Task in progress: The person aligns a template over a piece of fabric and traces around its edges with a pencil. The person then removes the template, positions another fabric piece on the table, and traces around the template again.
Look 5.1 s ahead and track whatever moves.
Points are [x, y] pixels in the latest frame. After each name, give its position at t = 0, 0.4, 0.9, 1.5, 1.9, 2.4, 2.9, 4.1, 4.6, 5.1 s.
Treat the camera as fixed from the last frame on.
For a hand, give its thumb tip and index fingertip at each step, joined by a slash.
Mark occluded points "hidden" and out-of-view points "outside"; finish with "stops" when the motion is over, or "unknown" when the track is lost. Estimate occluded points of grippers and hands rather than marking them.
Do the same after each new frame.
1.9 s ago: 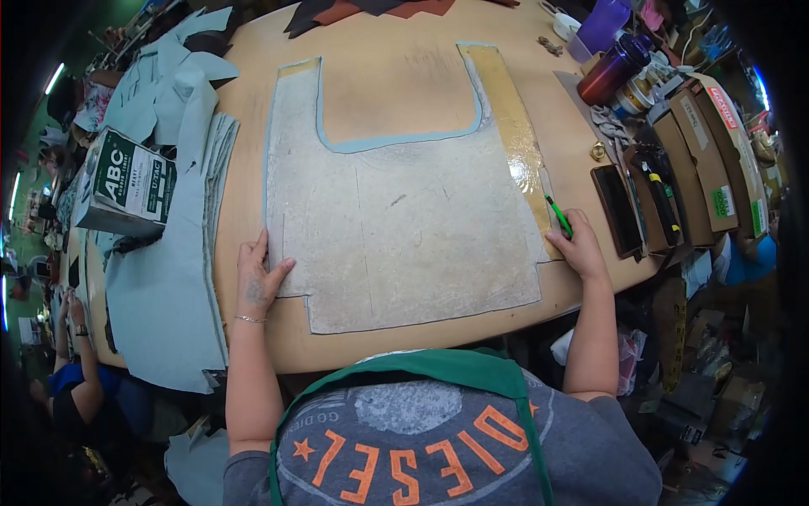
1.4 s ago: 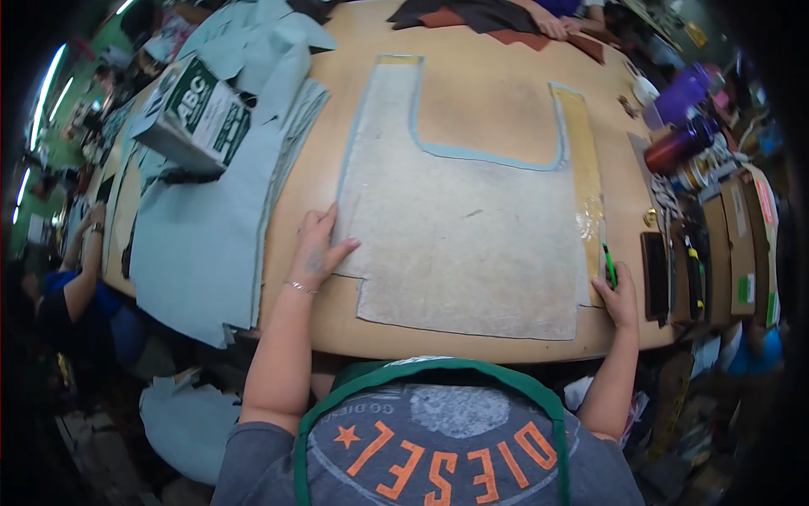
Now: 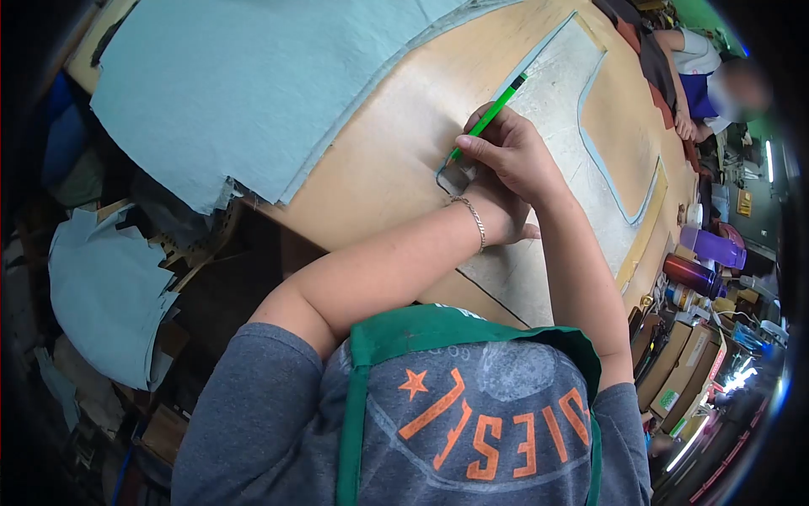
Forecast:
green pencil: [488, 116] [477, 124] [554, 60] [605, 16] [513, 94] [481, 126] [589, 31] [624, 239] [531, 222] [522, 242]
left hand: [536, 225]/[538, 176] [541, 213]/[549, 171] [539, 230]/[550, 175] [542, 229]/[551, 175] [533, 222]/[535, 176] [545, 194]/[541, 159] [538, 227]/[553, 172] [448, 141]/[448, 119] [485, 204]/[493, 137] unknown
right hand: [459, 143]/[466, 133] [450, 152]/[459, 141] [529, 67]/[538, 65] [591, 8]/[593, 12] [488, 109]/[497, 105] [453, 154]/[465, 142] [564, 29]/[571, 32] [615, 220]/[615, 224] [498, 214]/[505, 217] [484, 228]/[494, 231]

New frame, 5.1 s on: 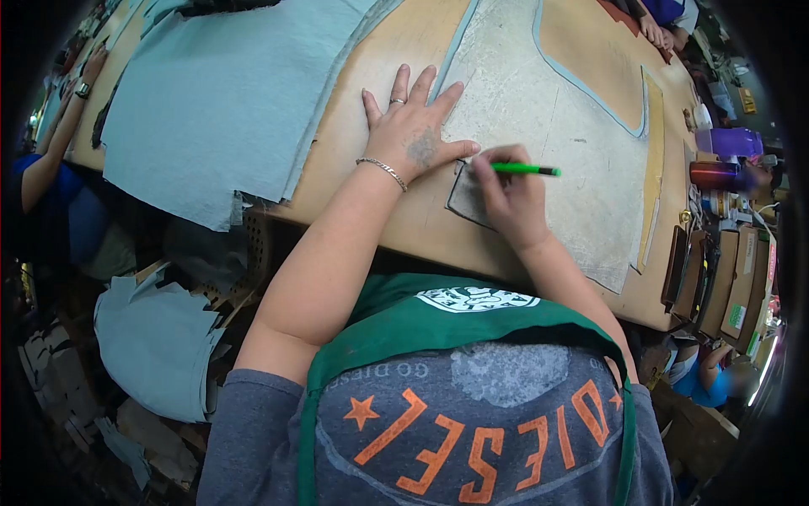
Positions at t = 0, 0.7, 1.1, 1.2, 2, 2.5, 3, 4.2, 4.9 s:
green pencil: [516, 168] [652, 266] [661, 291] [657, 292] [648, 294] [553, 334] hidden hidden outside
right hand: [474, 167]/[485, 168] [646, 251]/[641, 254] [655, 272]/[652, 277] [652, 274]/[649, 279] [642, 276]/[643, 278] [552, 341]/[550, 336] [541, 329]/[538, 326] [566, 353]/[565, 350] outside

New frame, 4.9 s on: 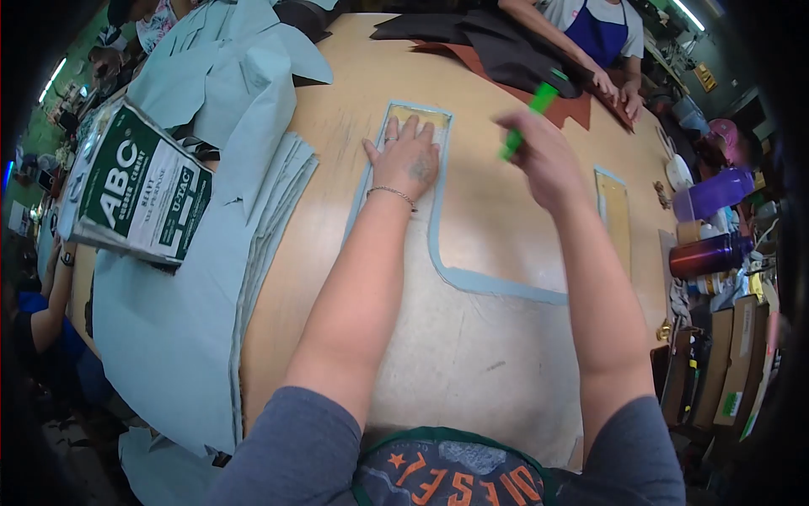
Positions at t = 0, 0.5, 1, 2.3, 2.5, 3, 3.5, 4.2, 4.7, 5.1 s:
green pencil: [531, 116] [433, 80] [429, 74] [449, 273] [492, 221] [486, 113] [452, 180] [561, 298] [638, 243] [503, 116]
right hand: [523, 117]/[500, 128] [411, 82]/[416, 85] [414, 81]/[419, 81] [438, 252]/[435, 244] [463, 224]/[462, 219] [467, 112]/[468, 111] [444, 174]/[443, 164] [537, 300]/[539, 293] [625, 238]/[621, 237] [484, 113]/[481, 113]

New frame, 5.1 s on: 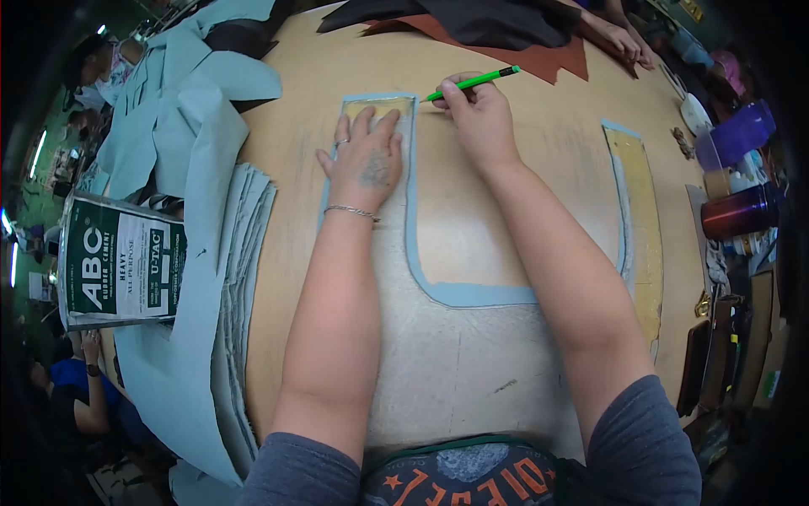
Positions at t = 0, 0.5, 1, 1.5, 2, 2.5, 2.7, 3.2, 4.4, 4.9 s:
green pencil: [470, 83] [434, 180] [621, 294] [650, 166] [655, 134] [655, 133] [653, 132] [554, 113] [658, 245] [645, 111]
left hand: [393, 140]/[391, 116] [393, 138]/[391, 118] [394, 136]/[384, 115] [390, 135]/[381, 114] [391, 135]/[384, 114] [391, 134]/[383, 114] [392, 135]/[386, 114] [395, 138]/[387, 117] [392, 135]/[383, 120] [629, 200]/[626, 175]
right hand: [445, 86]/[443, 86] [413, 181]/[414, 166] [594, 301]/[592, 297] [637, 171]/[633, 170] [650, 122]/[642, 126] [647, 119]/[639, 126] [647, 119]/[638, 126] [533, 110]/[529, 109] [639, 247]/[633, 244] [631, 105]/[628, 110]

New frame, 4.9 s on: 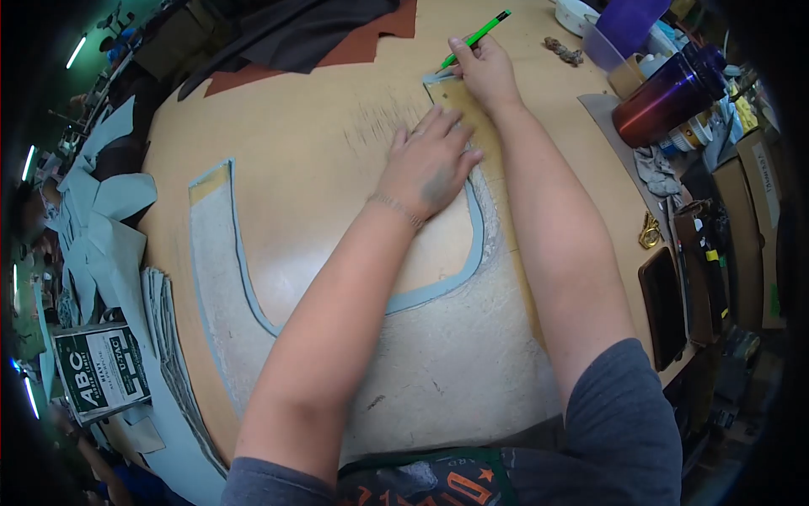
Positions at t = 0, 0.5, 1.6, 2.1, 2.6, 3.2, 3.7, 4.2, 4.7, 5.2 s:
U-shaped grey template with yellow tape: [392, 392] [392, 392] [392, 392] [392, 392] [392, 392] [392, 392] [392, 392] [392, 392] [392, 392] [385, 372]
green pencil: [475, 38] [488, 41] [556, 107] [617, 240] [644, 402] [622, 418] [592, 452] [617, 493] [653, 357] [600, 335]
left hand: [469, 156]/[459, 126] [485, 145]/[469, 105] [512, 189]/[489, 103] [553, 296]/[546, 251] [555, 407]/[576, 347] [541, 452]/[572, 388] unknown
right hand: [451, 41]/[456, 49] [460, 47]/[468, 49] [531, 104]/[533, 105] [596, 233]/[593, 231] [630, 396]/[624, 393] [605, 421]/[607, 415] [573, 452]/[580, 447] [597, 489]/[597, 487] [622, 366]/[617, 349] [573, 357]/[588, 346]

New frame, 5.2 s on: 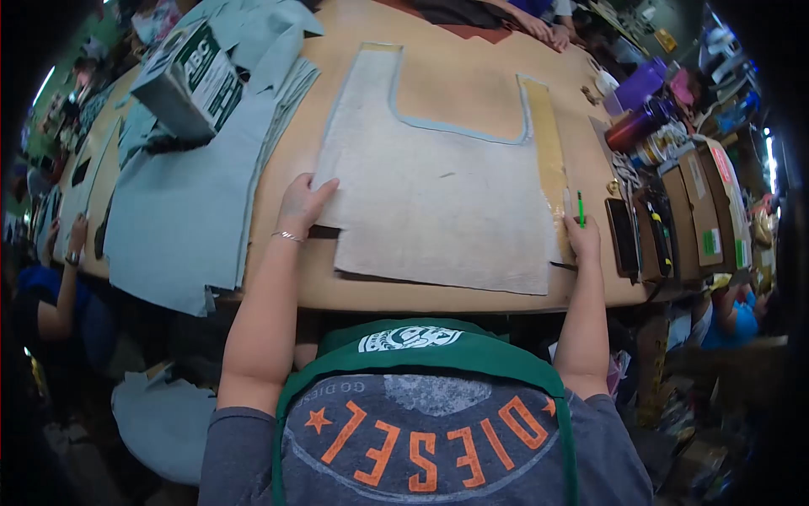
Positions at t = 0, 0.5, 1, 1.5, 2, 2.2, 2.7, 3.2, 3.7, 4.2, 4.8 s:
U-shaped grey template with yellow tape: [440, 196] [434, 211] [452, 223] [453, 226] [459, 226] [463, 223] [458, 226] [453, 224] stops
green pencil: [582, 209] [583, 233] [602, 227] [600, 228] [608, 218] [601, 216] [588, 222] [585, 221] stops
U-shaped light blue fabric piece: [458, 129] [458, 129] [484, 150] [494, 149] [486, 143] stops
left hand: [333, 183]/[319, 181] [309, 191]/[305, 180] [338, 182]/[335, 180] [341, 185]/[328, 201] [320, 180]/[312, 181] [354, 178]/[342, 171] [354, 188]/[346, 172] [357, 188]/[339, 164] [356, 186]/[334, 161] [361, 188]/[337, 159] [379, 186]/[367, 143]
right hand: [565, 219]/[573, 223] [567, 242]/[568, 229] [592, 232]/[601, 235] [591, 230]/[598, 236] [591, 223]/[594, 223] [588, 227]/[591, 222] [578, 230]/[585, 225] stops

